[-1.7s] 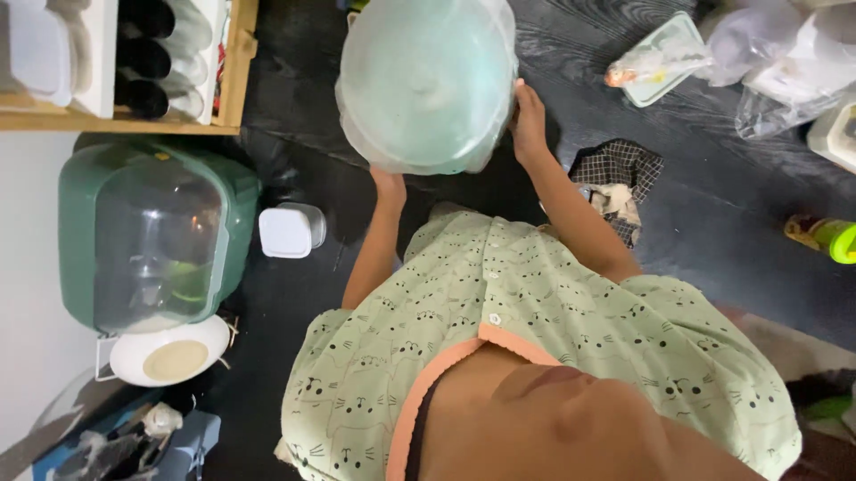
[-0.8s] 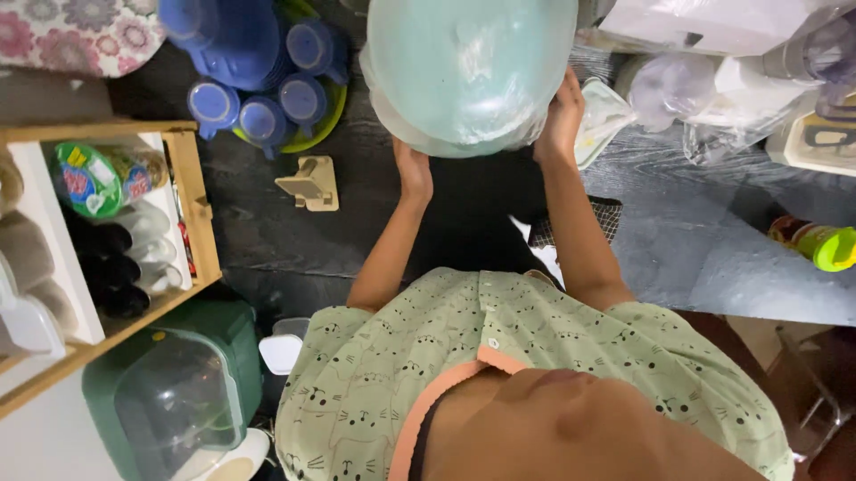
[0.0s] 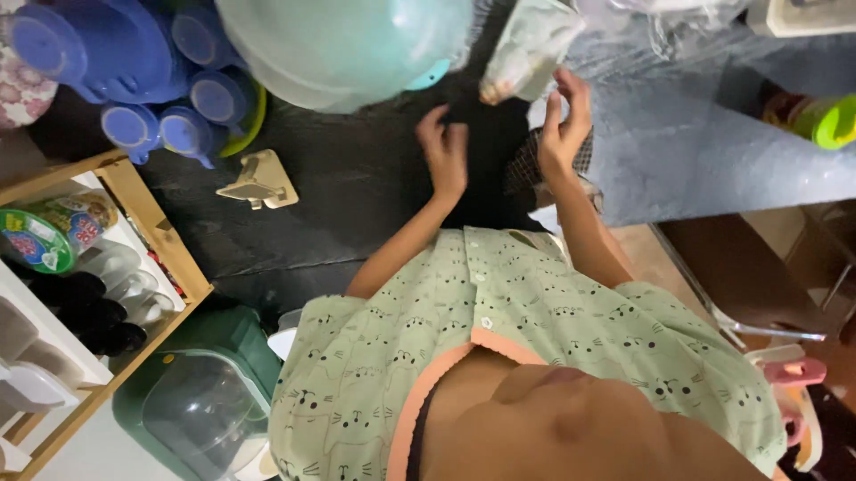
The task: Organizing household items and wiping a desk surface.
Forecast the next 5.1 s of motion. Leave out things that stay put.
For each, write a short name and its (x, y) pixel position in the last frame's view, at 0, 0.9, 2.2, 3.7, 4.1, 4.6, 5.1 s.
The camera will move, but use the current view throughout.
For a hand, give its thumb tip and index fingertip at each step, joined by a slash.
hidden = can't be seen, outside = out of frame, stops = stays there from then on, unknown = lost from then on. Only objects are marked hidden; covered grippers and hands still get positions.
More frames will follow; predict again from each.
black checked cloth: (530, 163) (560, 136) (579, 137) (611, 136) (611, 136) (624, 74) (618, 67)
small pale green container with plastic packet: (530, 48) (511, 87) (540, 26) (503, 4) stops
plastic-wrapped clear blender cup: (613, 13) (613, 13) (613, 13) (629, 8) (609, 82) (534, 78) (563, 74)
left hand: (454, 127)/(437, 111) (505, 139)/(469, 89) (505, 76)/(500, 1) (561, 97)/(558, 35) (591, 113)/(588, 49) (587, 107)/(572, 36) (593, 88)/(566, 11)
right hand: (550, 94)/(556, 70) (541, 152)/(523, 127) (546, 163)/(545, 127) (567, 56)/outside (560, 140)/(642, 90) (598, 85)/(598, 51) (566, 69)/(572, 36)

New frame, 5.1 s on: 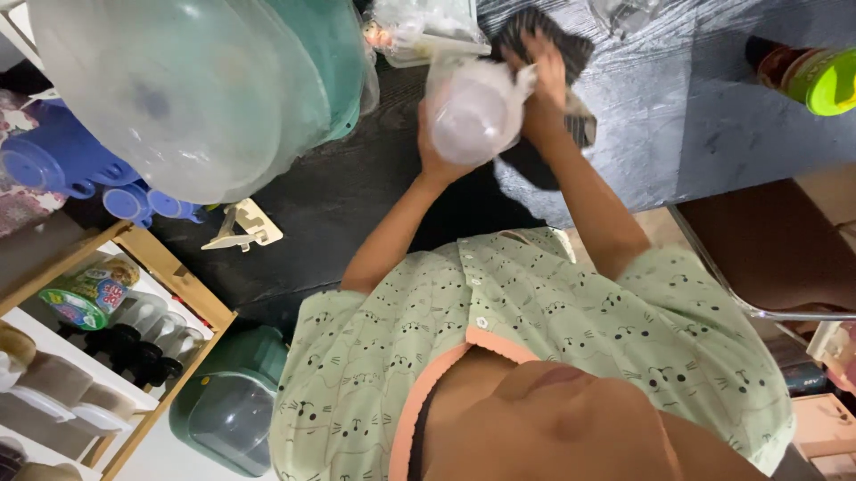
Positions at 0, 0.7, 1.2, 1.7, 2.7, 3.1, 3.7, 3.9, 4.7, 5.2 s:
black checked cloth: (548, 80) (566, 148) (564, 146) (573, 126) (501, 217) (662, 175) (791, 171) (833, 166) (765, 75) (713, 162)
plastic-wrapped clear blender cup: (473, 112) (532, 22) (523, 18) (494, 71) (512, 43) (521, 28) stops
green bottle with yellow cap: (811, 77) (811, 77) (811, 77) (811, 77) (811, 77) (811, 77) (811, 77) (811, 77) (636, 97) (578, 134)
left hand: (528, 105)/(472, 42) (549, 43)/outside (538, 32)/outside (517, 68)/(480, 43) (457, 203)/(447, 174) (514, 192)/(509, 160) (716, 144)/(741, 91) (781, 126)/(795, 52) (631, 120)/(607, 83) (572, 139)/(537, 117)
right hand: (513, 76)/(508, 45) (538, 161)/(528, 137) (537, 162)/(525, 138) (527, 114)/(528, 84) (473, 221)/(462, 211) (625, 152)/(630, 130) (719, 156)/(729, 135) (755, 148)/(778, 128) (677, 83)/(695, 40) (646, 162)/(653, 142)

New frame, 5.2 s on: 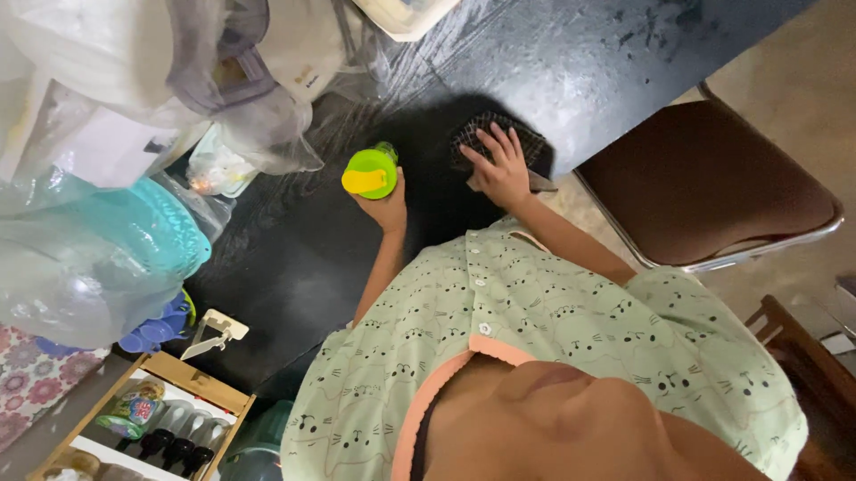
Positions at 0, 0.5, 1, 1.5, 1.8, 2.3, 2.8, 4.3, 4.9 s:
black checked cloth: (500, 147) (584, 108) (527, 169) (475, 210) (518, 173) (528, 76) (672, 27) outside outside
white storage box with clear lid: (405, 13) (405, 13) (405, 13) (405, 13) (405, 13) (405, 13) (405, 13) outside outside
left hand: (400, 169)/(356, 166) (418, 205)/(375, 204) (440, 232)/(424, 206) (435, 240)/(422, 214) (444, 239)/(430, 211) (490, 155)/(471, 118) (556, 65)/(541, 13) (384, 48)/(358, 34) (395, 47)/(374, 23)
right hand: (479, 159)/(465, 144) (559, 109)/(568, 87) (512, 175)/(505, 160) (465, 220)/(454, 207) (492, 175)/(498, 156) (497, 84)/(492, 55) (651, 23)/outside outside outside

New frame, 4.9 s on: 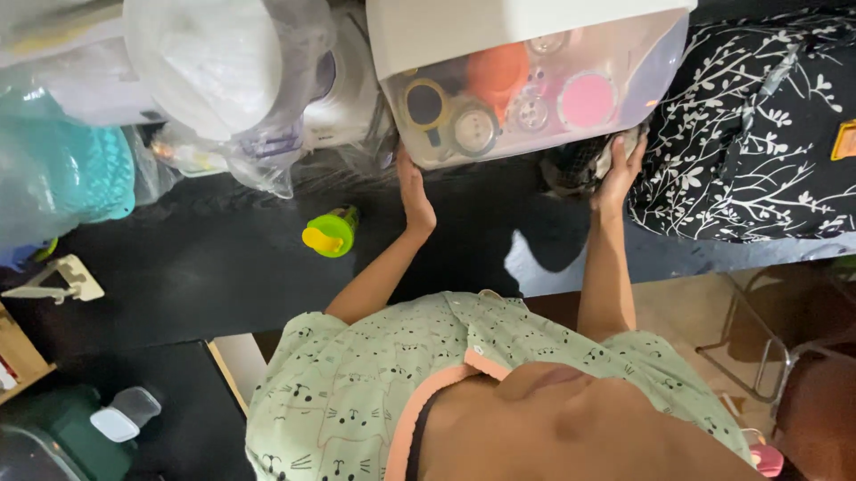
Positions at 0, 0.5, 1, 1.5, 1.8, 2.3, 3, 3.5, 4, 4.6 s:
black checked cloth: (582, 163) (595, 159) (693, 135) (476, 64) (563, 23) outside (670, 2) (615, 15) (437, 22) (662, 35)
left hand: (414, 169)/(407, 139) (402, 159)/(402, 129) (397, 194)/(378, 156) (421, 185)/(379, 124) (443, 127)/(425, 61) (447, 116)/(417, 51) (454, 133)/(427, 70) (435, 153)/(424, 99) (427, 76)/(417, 24) (452, 131)/(416, 67)
right hand: (619, 138)/(638, 124) (632, 95)/(628, 84) (691, 145)/(715, 123) (399, 128)/(365, 91) (537, 43)/outside (697, 23)/outside outside (628, 23)/outside (468, 45)/(433, 55) (623, 24)/(621, 0)

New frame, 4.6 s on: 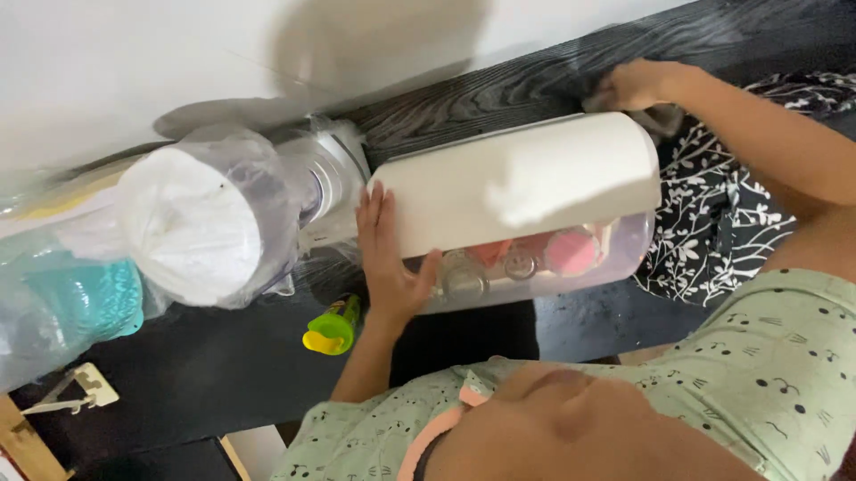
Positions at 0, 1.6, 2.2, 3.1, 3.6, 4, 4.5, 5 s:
black checked cloth: (639, 110) (593, 254) (597, 240) (602, 220) (617, 292) (574, 315) (484, 381) (491, 479)
white storage box with clear lid: (515, 211) (492, 179) (476, 166) (474, 189) stops
left hand: (440, 248)/(399, 195) (439, 260)/(399, 235) (530, 278)/(530, 262) (551, 296)/(557, 260) (525, 340)/(532, 306) (496, 372)/(496, 335) (449, 396)/(453, 366) (451, 459)/(469, 437)
right hand: (600, 103)/(594, 81) (603, 226)/(619, 196) unknown

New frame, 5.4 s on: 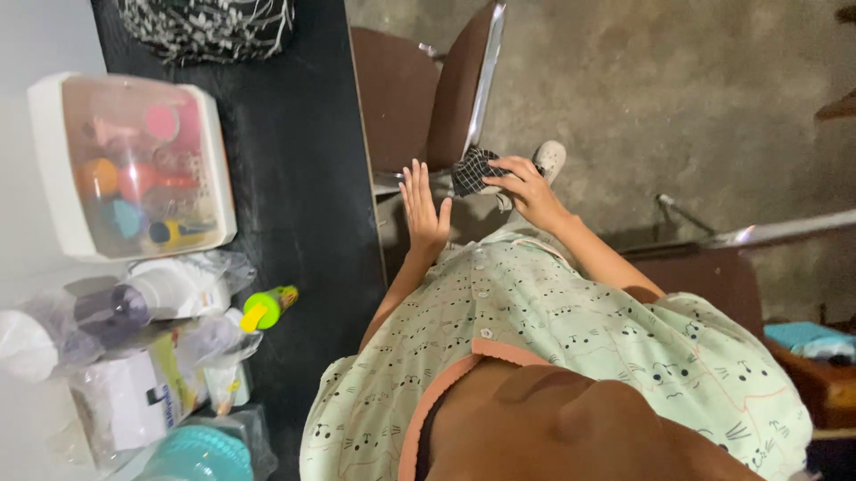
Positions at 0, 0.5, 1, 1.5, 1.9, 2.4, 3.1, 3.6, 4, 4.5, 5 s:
black checked cloth: (480, 174) outside outside outside outside outside outside outside outside outside outside
left hand: (448, 198)/(423, 164) (560, 53)/(519, 26) outside outside outside outside/(345, 4) (334, 11)/(315, 38) outside/(312, 9) outside outside outside
right hand: (508, 190)/(486, 178) (649, 14)/outside outside outside outside outside outside outside outside outside outside

